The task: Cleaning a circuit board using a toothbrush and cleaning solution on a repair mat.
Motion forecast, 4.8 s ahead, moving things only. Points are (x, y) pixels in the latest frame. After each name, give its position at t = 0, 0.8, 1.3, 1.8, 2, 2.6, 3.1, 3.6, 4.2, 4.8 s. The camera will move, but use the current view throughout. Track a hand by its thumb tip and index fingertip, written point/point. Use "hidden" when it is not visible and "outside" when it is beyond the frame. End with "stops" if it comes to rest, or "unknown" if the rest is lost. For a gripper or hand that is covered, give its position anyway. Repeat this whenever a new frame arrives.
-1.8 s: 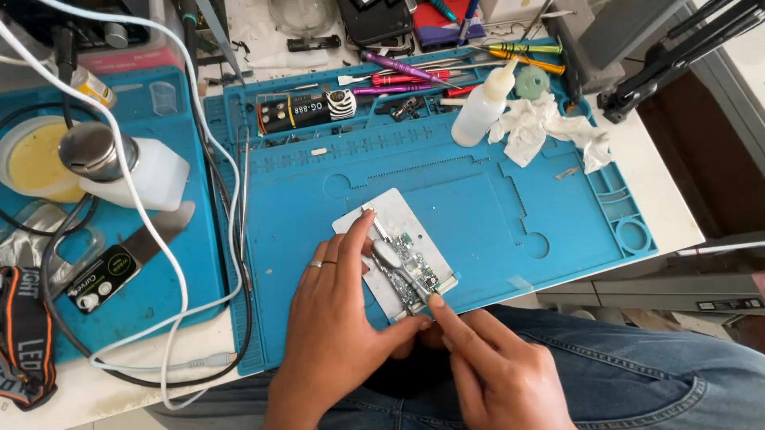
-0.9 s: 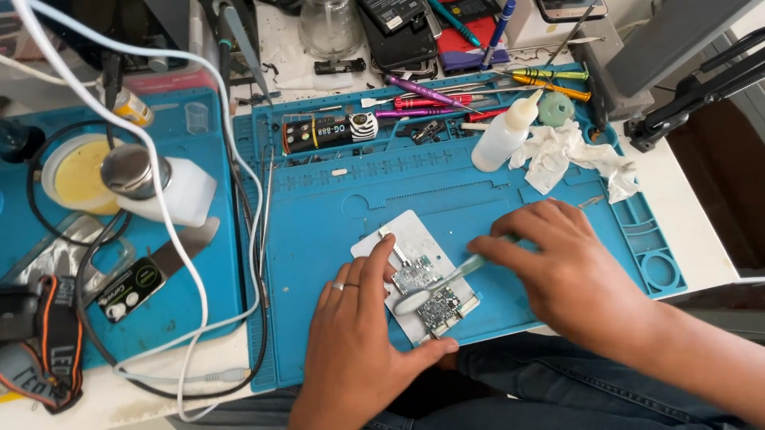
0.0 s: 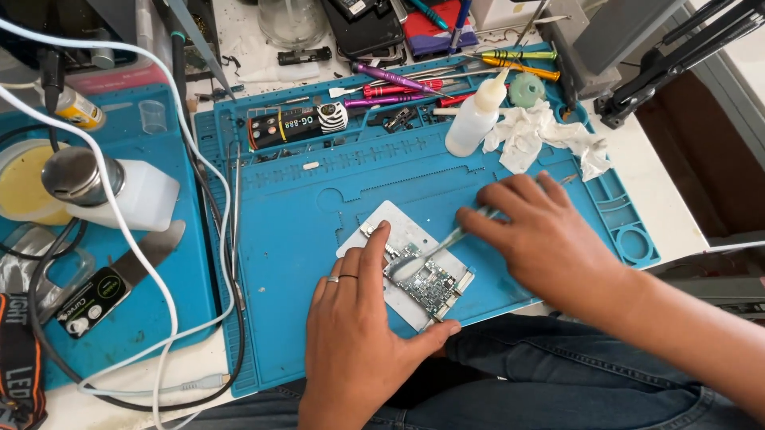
pale green and white toothbrush: (460, 233) (467, 222) (488, 210) (467, 218) (462, 215) (458, 210) (460, 202) (453, 211) (453, 225) (446, 244)
left hand: (458, 326)/(383, 226) (449, 332)/(391, 235) (450, 318)/(398, 244) (455, 321)/(395, 240) (453, 320)/(391, 239) (455, 322)/(388, 237) (458, 323)/(389, 237) (459, 324)/(388, 237) (459, 324)/(387, 238) (457, 326)/(379, 240)
right hand: (522, 231)/(462, 217) (513, 225)/(473, 206) (549, 217)/(498, 192) (496, 212)/(479, 201) (485, 207)/(470, 196) (488, 209)/(462, 191) (494, 196)/(468, 181) (479, 200)/(463, 195) (484, 214)/(456, 207) (466, 238)/(453, 225)

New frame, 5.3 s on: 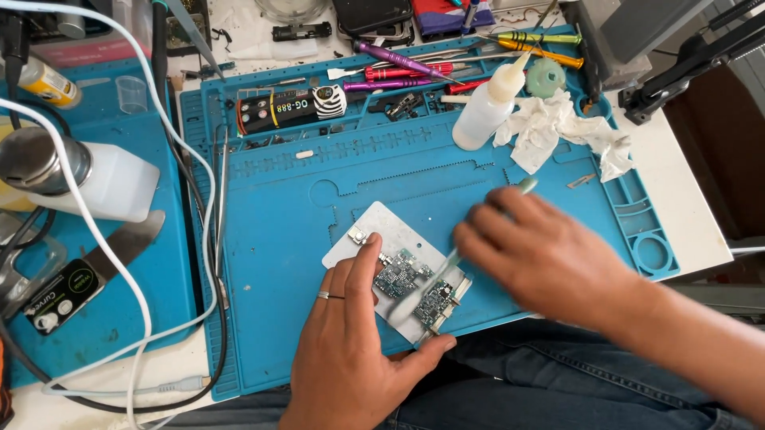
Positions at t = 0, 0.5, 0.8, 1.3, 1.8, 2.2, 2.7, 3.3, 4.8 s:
pale green and white toothbrush: (457, 256) (441, 244) (436, 256) (491, 215) (475, 231) (481, 235) (484, 240) (488, 239) (501, 239)
right hand: (489, 248)/(464, 236) (470, 236)/(449, 225) (457, 246)/(447, 236) (567, 225)/(506, 189) (528, 223)/(485, 211) (547, 229)/(487, 219) (542, 229)/(490, 224) (552, 227)/(497, 222) (562, 226)/(506, 218)

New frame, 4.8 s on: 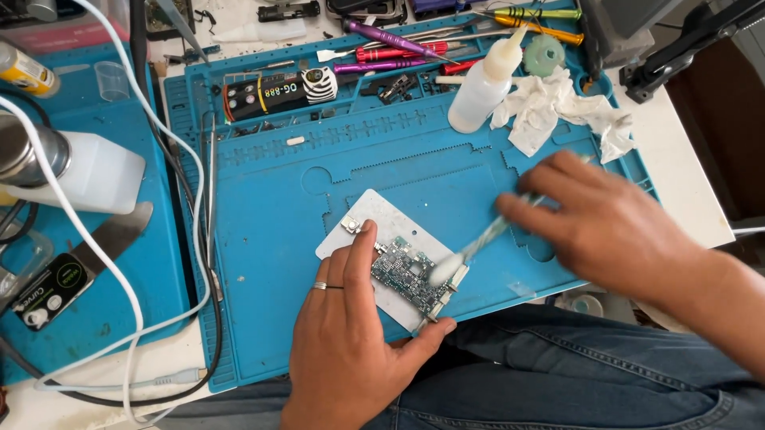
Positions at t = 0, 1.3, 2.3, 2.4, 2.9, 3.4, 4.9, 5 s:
pale green and white toothbrush: (498, 225) (466, 201) (444, 237) (466, 200) (460, 204) (459, 209) (515, 177) (534, 180)
right hand: (561, 210)/(503, 203) (527, 190)/(478, 180) (476, 224)/(455, 218) (523, 193)/(480, 174) (509, 188)/(476, 184) (512, 200)/(467, 188) (568, 180)/(534, 157) (558, 201)/(550, 175)

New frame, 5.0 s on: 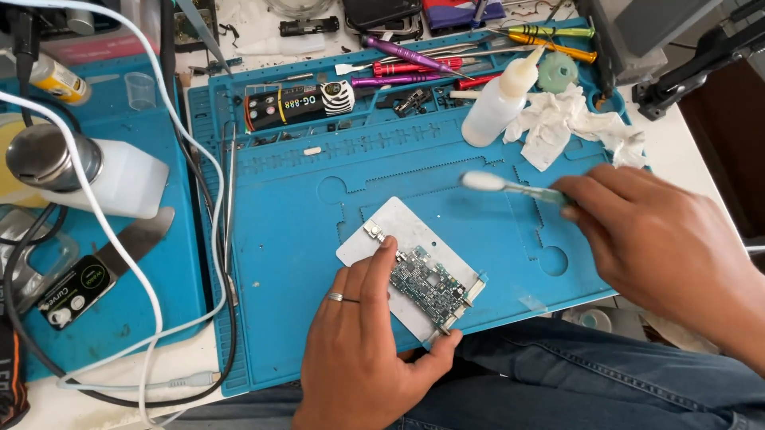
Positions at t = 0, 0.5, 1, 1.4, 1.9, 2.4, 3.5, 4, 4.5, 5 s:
pale green and white toothbrush: (546, 195) (470, 305) (476, 289) (523, 251) (478, 298) (454, 342) (483, 296) (467, 318) (479, 305) (480, 287)
left hand: (455, 329)/(390, 242) (457, 327)/(377, 234) (458, 329)/(377, 235) (458, 338)/(385, 237) (454, 332)/(385, 236) (453, 327)/(388, 237) (417, 318)/(480, 214) (424, 311)/(468, 215) (418, 319)/(459, 177) (414, 320)/(468, 208)
right hand: (571, 216)/(563, 190) (526, 352)/(481, 297) (529, 348)/(491, 293) (554, 303)/(534, 254) (528, 355)/(494, 302) (514, 393)/(462, 344) (532, 347)/(497, 297) (516, 365)/(483, 319) (528, 353)/(493, 308) (528, 342)/(493, 292)

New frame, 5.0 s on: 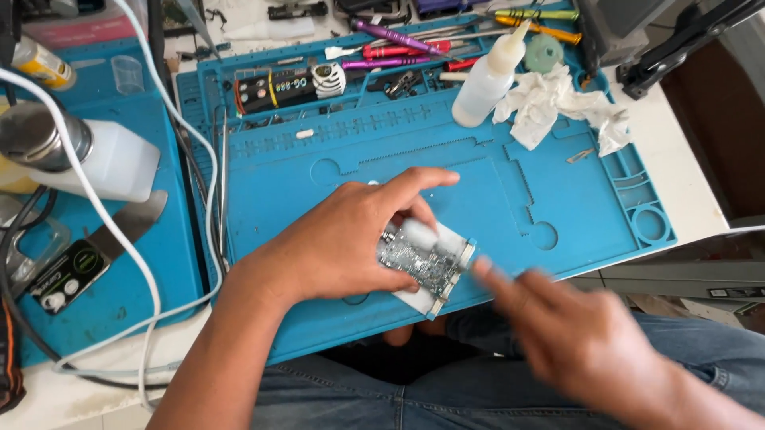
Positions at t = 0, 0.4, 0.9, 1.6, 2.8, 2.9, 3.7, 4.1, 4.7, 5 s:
pale green and white toothbrush: (473, 263) (463, 281) (473, 256) (455, 305) (491, 263) (475, 285) (509, 273) (515, 275) (483, 322) (481, 308)
left hand: (410, 294)/(459, 183) (409, 290)/(463, 184) (410, 283)/(466, 188) (418, 294)/(462, 185) (420, 290)/(468, 211) (419, 288)/(470, 211) (444, 301)/(489, 221) (436, 296)/(490, 222) (433, 301)/(488, 230) (432, 295)/(485, 224)
right hand: (521, 315)/(486, 266) (508, 329)/(478, 283) (520, 307)/(486, 261) (510, 338)/(475, 293) (527, 333)/(492, 287) (524, 338)/(490, 293) (557, 323)/(522, 275) (547, 351)/(513, 301) (539, 355)/(498, 318) (535, 359)/(499, 311)

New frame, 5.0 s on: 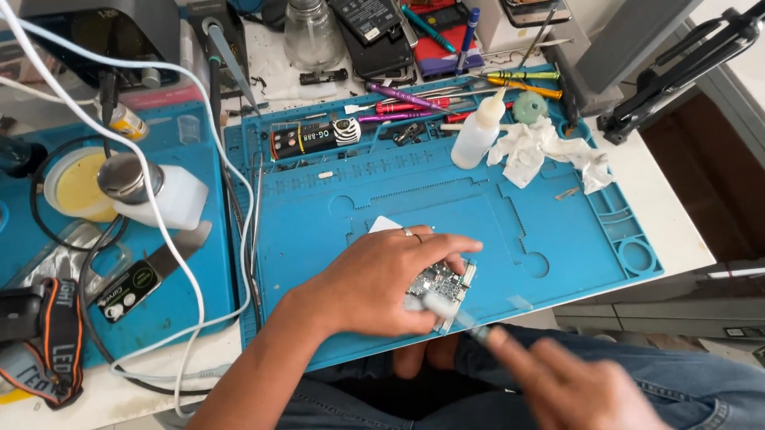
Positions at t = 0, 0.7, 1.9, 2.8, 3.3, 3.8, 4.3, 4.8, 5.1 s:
pale green and white toothbrush: (483, 334) (498, 304) (481, 239) (470, 233) (483, 226) (490, 225) (460, 235) (456, 239) (450, 242)
circuit board clamped in metal holder: (418, 276) (413, 272) (395, 254) (414, 261) stops
left hand: (433, 316)/(478, 253) (421, 308)/(464, 242) (393, 321)/(415, 207) (447, 323)/(400, 216) (434, 329)/(398, 221) (432, 324)/(393, 219) (432, 325)/(395, 223) (432, 327)/(398, 227) (430, 327)/(390, 226)
right hand: (537, 387)/(499, 337) (540, 355)/(507, 306) (506, 237)/(482, 224) (533, 241)/(480, 218) (547, 233)/(488, 214) (547, 241)/(495, 212) (515, 251)/(466, 222) (513, 248)/(464, 225) (513, 258)/(460, 229)

